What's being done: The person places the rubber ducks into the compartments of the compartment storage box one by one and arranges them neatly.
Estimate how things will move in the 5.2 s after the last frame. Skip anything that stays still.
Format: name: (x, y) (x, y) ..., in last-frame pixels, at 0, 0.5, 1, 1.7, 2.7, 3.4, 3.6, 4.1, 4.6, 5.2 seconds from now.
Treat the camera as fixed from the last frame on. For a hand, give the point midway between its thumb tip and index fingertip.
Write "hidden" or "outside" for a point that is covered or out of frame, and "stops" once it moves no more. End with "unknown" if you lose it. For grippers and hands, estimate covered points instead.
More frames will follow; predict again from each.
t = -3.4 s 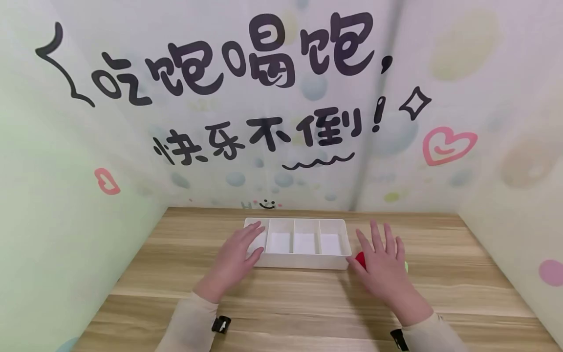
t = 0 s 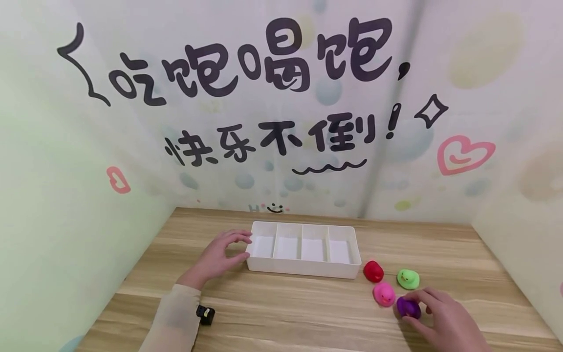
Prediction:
purple rubber duck: (408, 308) (406, 300) (399, 291) (382, 280) (359, 269) (328, 254) (319, 253) (305, 250) (295, 246) (276, 243)
right hand: (400, 312) (397, 304) (393, 294) (378, 282) (354, 272) (322, 258) (314, 256) (300, 254) (290, 248) (271, 245)

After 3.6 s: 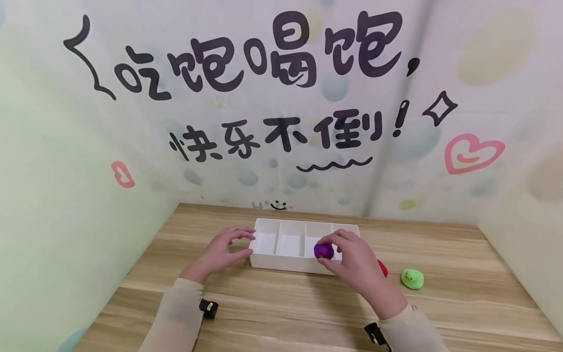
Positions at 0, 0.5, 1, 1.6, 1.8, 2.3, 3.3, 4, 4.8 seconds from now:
purple rubber duck: (324, 251) (309, 248) (299, 244) (280, 240) (276, 238) (269, 237) (265, 242) stops
right hand: (318, 254) (304, 251) (293, 246) (275, 242) (270, 240) (264, 237) (261, 245) (262, 247) (260, 242)

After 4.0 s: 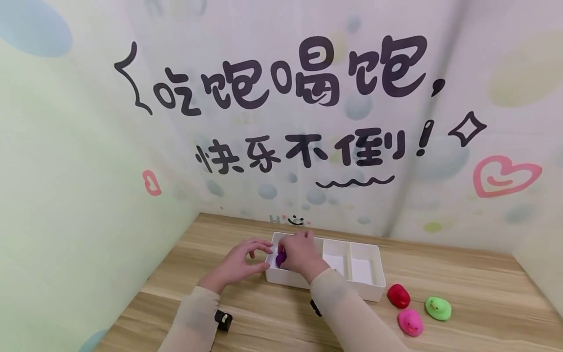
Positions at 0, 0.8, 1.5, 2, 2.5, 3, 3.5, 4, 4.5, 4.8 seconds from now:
right hand: (279, 260) (277, 254) (301, 246) (325, 254) (355, 268) (383, 285) (398, 304) (403, 318) (408, 323) (406, 324)

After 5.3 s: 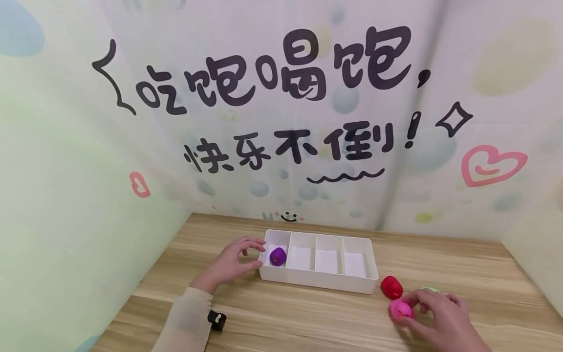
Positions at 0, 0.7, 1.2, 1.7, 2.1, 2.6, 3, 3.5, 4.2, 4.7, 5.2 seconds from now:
pink rubber duck: (401, 310) (395, 291) (377, 270) (350, 259) (326, 251) (308, 247) (301, 250) (300, 256) stops
right hand: (395, 310) (391, 292) (372, 271) (345, 258) (322, 251) (304, 246) (298, 250) (297, 254) (297, 259) (297, 257) (312, 250)

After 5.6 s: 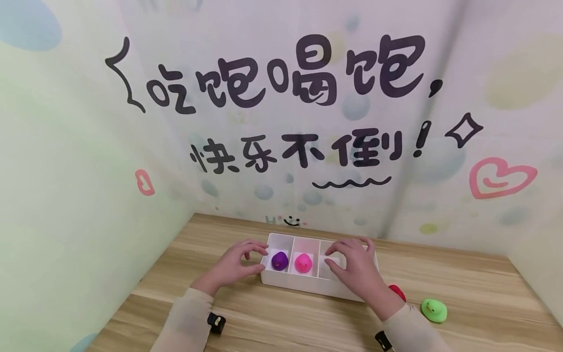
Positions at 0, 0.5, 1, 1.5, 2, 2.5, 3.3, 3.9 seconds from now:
right hand: (326, 258) (349, 261) (372, 268) (394, 279) (412, 294) (425, 308) (431, 307) (426, 302)

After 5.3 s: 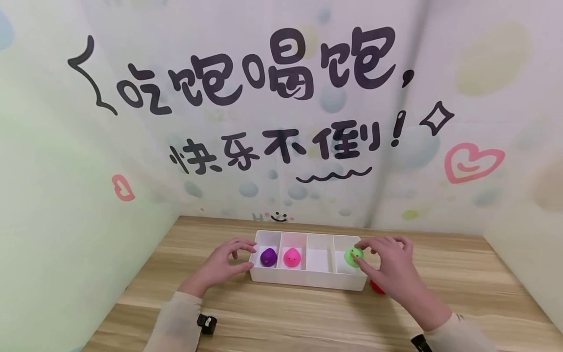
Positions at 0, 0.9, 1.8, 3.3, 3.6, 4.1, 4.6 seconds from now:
green rubber duck: (354, 256) (323, 255) (321, 262) stops
right hand: (354, 254) (322, 254) (319, 262) (341, 252) (352, 250) (374, 257) (379, 281)

